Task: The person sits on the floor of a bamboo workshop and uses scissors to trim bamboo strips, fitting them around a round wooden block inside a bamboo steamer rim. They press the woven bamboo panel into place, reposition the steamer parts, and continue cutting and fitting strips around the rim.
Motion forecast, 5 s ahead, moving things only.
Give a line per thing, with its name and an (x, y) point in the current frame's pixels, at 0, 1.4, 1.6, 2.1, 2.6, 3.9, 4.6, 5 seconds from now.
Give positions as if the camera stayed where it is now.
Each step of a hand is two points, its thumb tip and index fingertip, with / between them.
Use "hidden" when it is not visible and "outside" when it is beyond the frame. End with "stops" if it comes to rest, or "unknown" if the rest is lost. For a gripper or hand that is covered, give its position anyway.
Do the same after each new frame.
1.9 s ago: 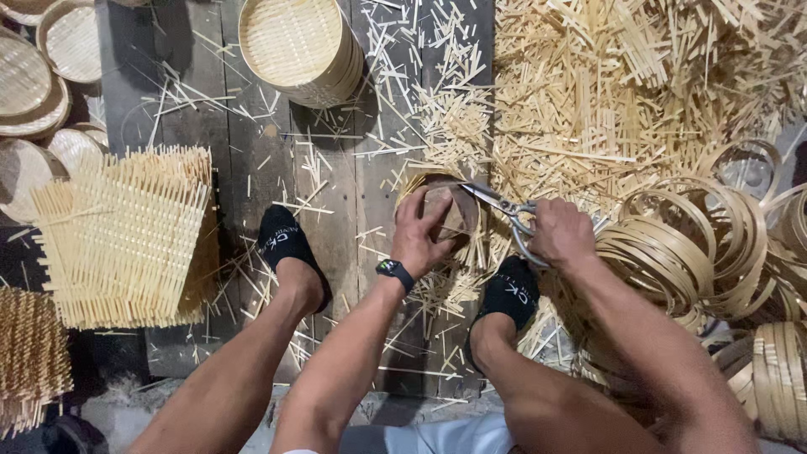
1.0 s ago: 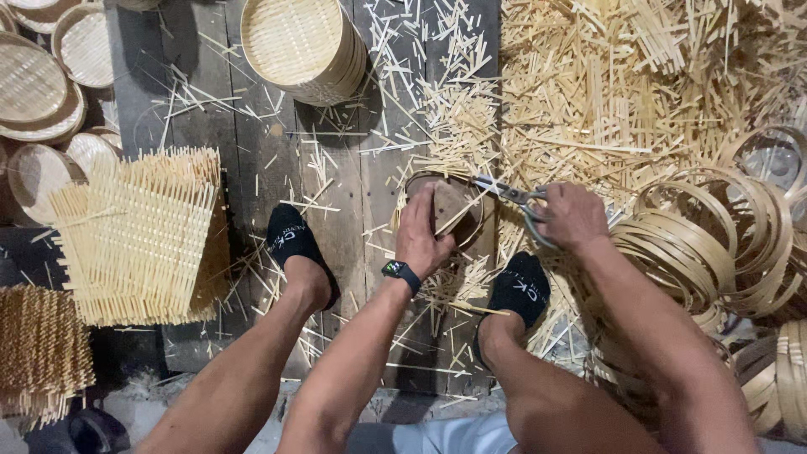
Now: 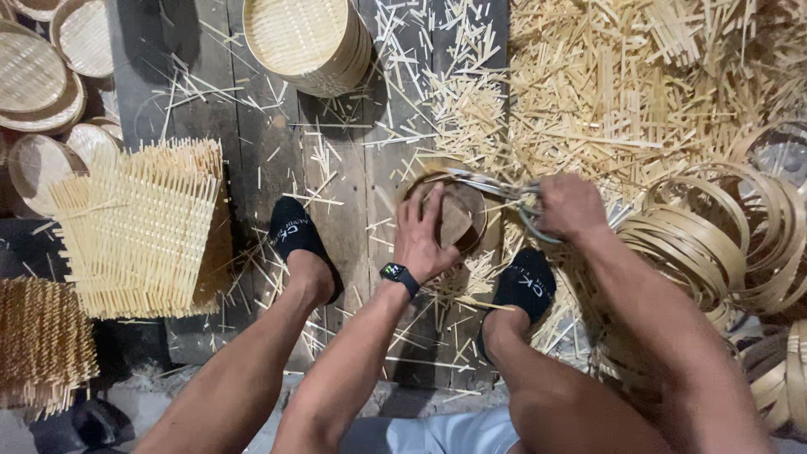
metal scissors: (512, 193) (504, 195) (503, 197) (512, 202) (583, 164) stops
round wooden mold with block handle: (448, 213) (441, 218) (441, 217) (440, 219) (442, 224) (452, 219) (474, 229) (486, 238)
round woven bamboo tray: (446, 212) (441, 217) (440, 217) (439, 219) (443, 222) (454, 223) (460, 220) (428, 210)
left hand: (453, 248)/(439, 185) (445, 247)/(459, 196) (445, 252)/(446, 193) (445, 255)/(455, 200) (420, 189)/(416, 184) (414, 217)/(419, 223) (465, 225)/(448, 210) (402, 173)/(410, 183)
right hand: (534, 210)/(539, 197) (524, 217)/(544, 192) (525, 208)/(537, 198) (535, 214)/(531, 191) (524, 208)/(543, 194) (495, 237)/(490, 238) (476, 241)/(495, 219) (503, 238)/(487, 218)

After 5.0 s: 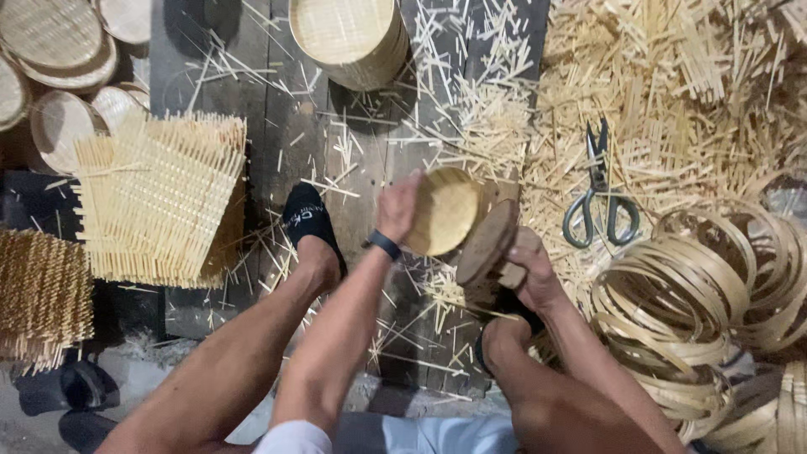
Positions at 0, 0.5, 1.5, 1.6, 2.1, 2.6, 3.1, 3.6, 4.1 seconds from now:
round wooden mold with block handle: (492, 248) (494, 278) (501, 282) (501, 280) (483, 210) (478, 200) hidden hidden hidden
round woven bamboo tray: (441, 212) (421, 200) (341, 6) (339, 4) (336, 10) stops
woven bamboo panel: (159, 202) (159, 202) (159, 202) (159, 202) (159, 202) (151, 207) (458, 215) (454, 214) (448, 215)
left hand: (417, 173)/(423, 185) (444, 244)/(448, 217) (355, 79)/(369, 65) (358, 69)/(365, 45) (441, 195)/(437, 184) (217, 190)/(197, 162) (460, 286)/(473, 247) (407, 214)/(402, 205) (400, 215)/(396, 202)
right hand: (510, 249)/(496, 228) (515, 281)/(509, 255) (517, 282)/(511, 259) (516, 281)/(511, 258) (510, 221)/(507, 223) (527, 231)/(520, 234) (503, 218)/(510, 209) (493, 222)/(500, 214) (489, 227)/(494, 217)

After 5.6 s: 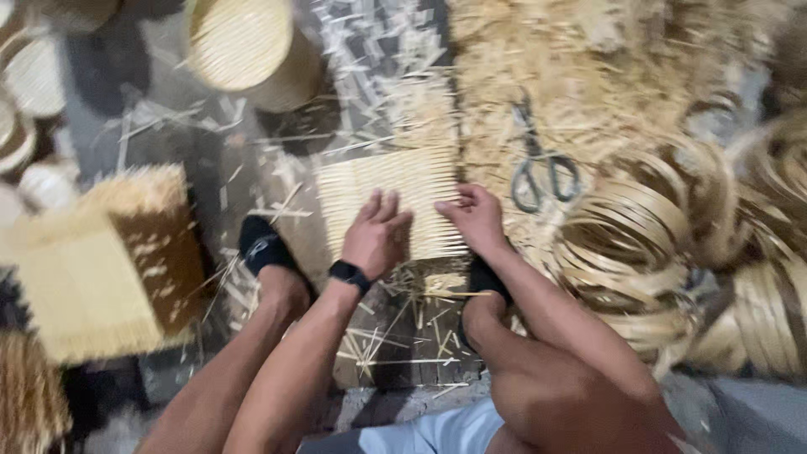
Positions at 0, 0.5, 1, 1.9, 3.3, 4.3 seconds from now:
woven bamboo panel: (391, 206) (382, 196) (383, 220) stops
bamboo rim ring: hidden (806, 165) (529, 213) (440, 291) (415, 199) (416, 196)
left hand: (398, 234)/(408, 212) (400, 234)/(394, 183) (479, 159)/(491, 152) (366, 165)/(376, 229) (374, 202)/(367, 196) (375, 199)/(367, 195)
right hand: (439, 204)/(449, 189) outside (536, 222)/(545, 210) (390, 217)/(411, 219) (455, 185)/(461, 176) (455, 184)/(461, 174)

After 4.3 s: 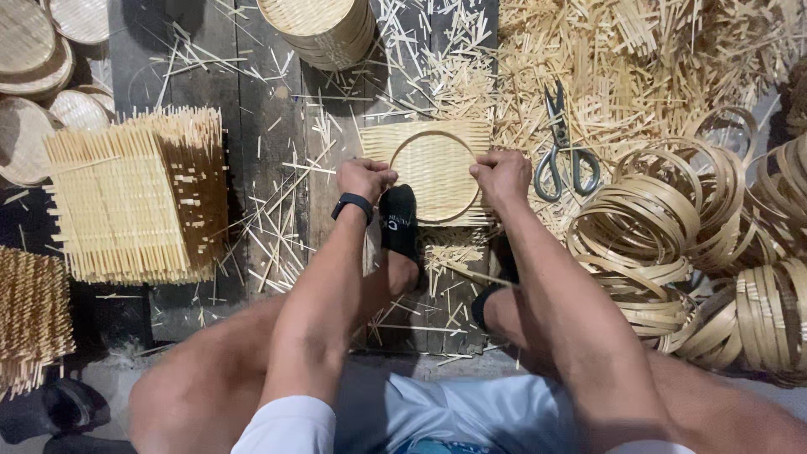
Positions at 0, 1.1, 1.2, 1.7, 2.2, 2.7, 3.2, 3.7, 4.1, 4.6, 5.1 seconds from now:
metal scissors: (562, 143) (562, 143) (562, 143) (562, 143) (562, 143) (552, 148) (555, 179) (490, 177) (493, 172) (503, 172) (496, 171)
round wooden mold with block handle: hidden hidden hidden hidden hidden (420, 176) (436, 184) (437, 177) (435, 178) (433, 180) (442, 182)
woven bamboo panel: (429, 173) (433, 164) (432, 165) (436, 166) (441, 163) (428, 166) (442, 154) (442, 151) (444, 152) (451, 154) (459, 158)
bamboo rim ring: (434, 177) (446, 191) (446, 193) (440, 197) (435, 169) (416, 177) (433, 183) (435, 177) (434, 178) (433, 180) (442, 182)
left hand: (393, 175)/(386, 170) (439, 139)/(440, 136) (438, 144)/(439, 143) (435, 144)/(428, 159) (431, 158)/(427, 133) (432, 212)/(408, 177) (444, 207)/(440, 153) (462, 192)/(430, 154) (460, 201)/(441, 156) (460, 195)/(424, 152) (452, 209)/(451, 162)
right hand: (473, 169)/(480, 160) (419, 235)/(422, 177) (419, 229)/(415, 181) (451, 142)/(458, 174) (597, 125)/(618, 148) (535, 185)/(564, 169) (528, 199)/(535, 208) (514, 194)/(530, 191) (514, 192)/(527, 186) (512, 189)/(535, 188) (512, 183)/(527, 167)

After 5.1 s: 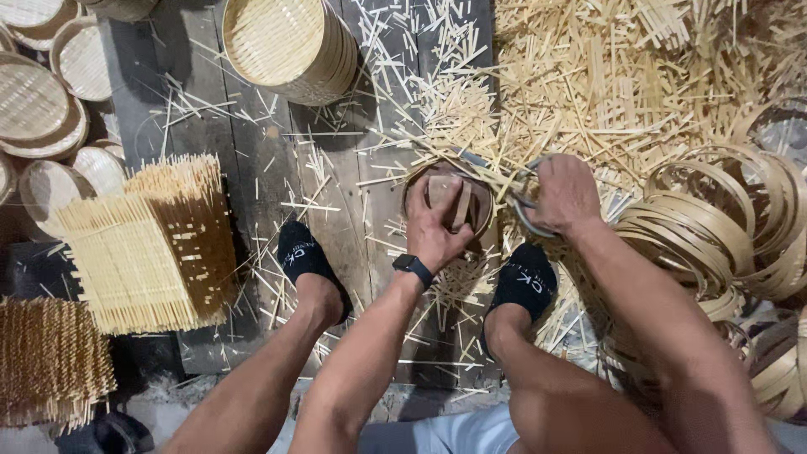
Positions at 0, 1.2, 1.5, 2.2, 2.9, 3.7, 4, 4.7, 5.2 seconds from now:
metal scissors: (511, 184) (505, 182) (502, 183) (508, 184) (501, 185) (576, 139) stops
left hand: (463, 230)/(458, 182) (458, 234)/(451, 179) (459, 231)/(448, 172) (454, 227)/(457, 181) (453, 237)/(471, 217) (443, 176)/(438, 172) (445, 168)/(440, 165) (422, 222)/(423, 224) (423, 230)/(421, 221)
right hand: (531, 193)/(548, 174) (529, 192)/(542, 189) (525, 196)/(546, 181) (527, 201)/(546, 181) (527, 196)/(546, 186) (486, 203)/(492, 200) (491, 202)/(497, 204) (497, 219)/(497, 228) (498, 213)/(505, 206)

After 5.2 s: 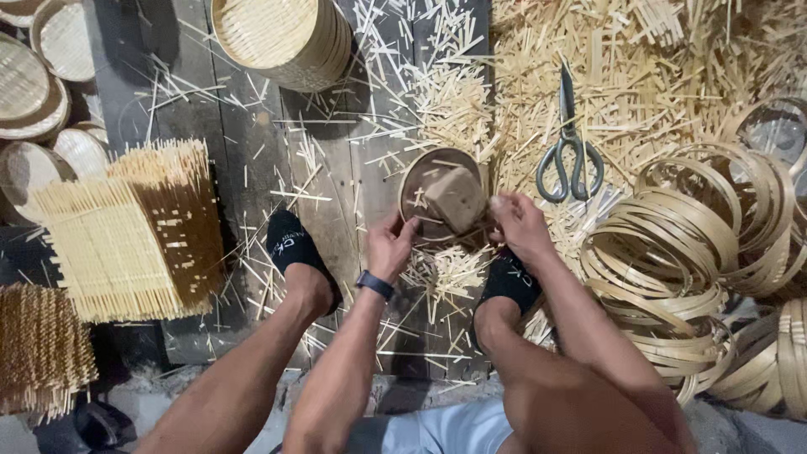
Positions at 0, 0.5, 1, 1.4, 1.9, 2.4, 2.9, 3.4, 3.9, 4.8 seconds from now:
round wooden mold with block handle: (446, 195) (449, 213) (518, 211) (510, 220) (511, 226) (481, 219) (464, 201) (462, 184) hidden hidden
woven bamboo panel: (441, 195) (440, 204) (400, 202) (386, 116) (265, 7) stops
bamboo rim ring: (441, 195) (440, 204) (400, 202) (386, 116) (265, 7) stops
woven bamboo panel: (106, 250) (106, 250) (106, 250) (106, 250) (106, 250) (106, 250) (106, 250) (121, 248) (388, 181) (407, 191)
left hand: (415, 223)/(412, 214) (413, 192)/(425, 200) (410, 211)/(398, 197) (385, 174)/(402, 154) (299, 68)/(314, 56) (325, 88)/(324, 46) (412, 199)/(404, 187) (192, 236)/(174, 244) (404, 233)/(417, 213) (351, 192)/(328, 174)
right hand: (489, 207)/(496, 201) (440, 236)/(468, 202) (534, 222)/(520, 194) (528, 235)/(522, 202) (528, 242)/(521, 210) (506, 237)/(485, 198) (492, 195)/(491, 205) (516, 202)/(509, 213) (521, 186)/(499, 185) (558, 178)/(582, 160)

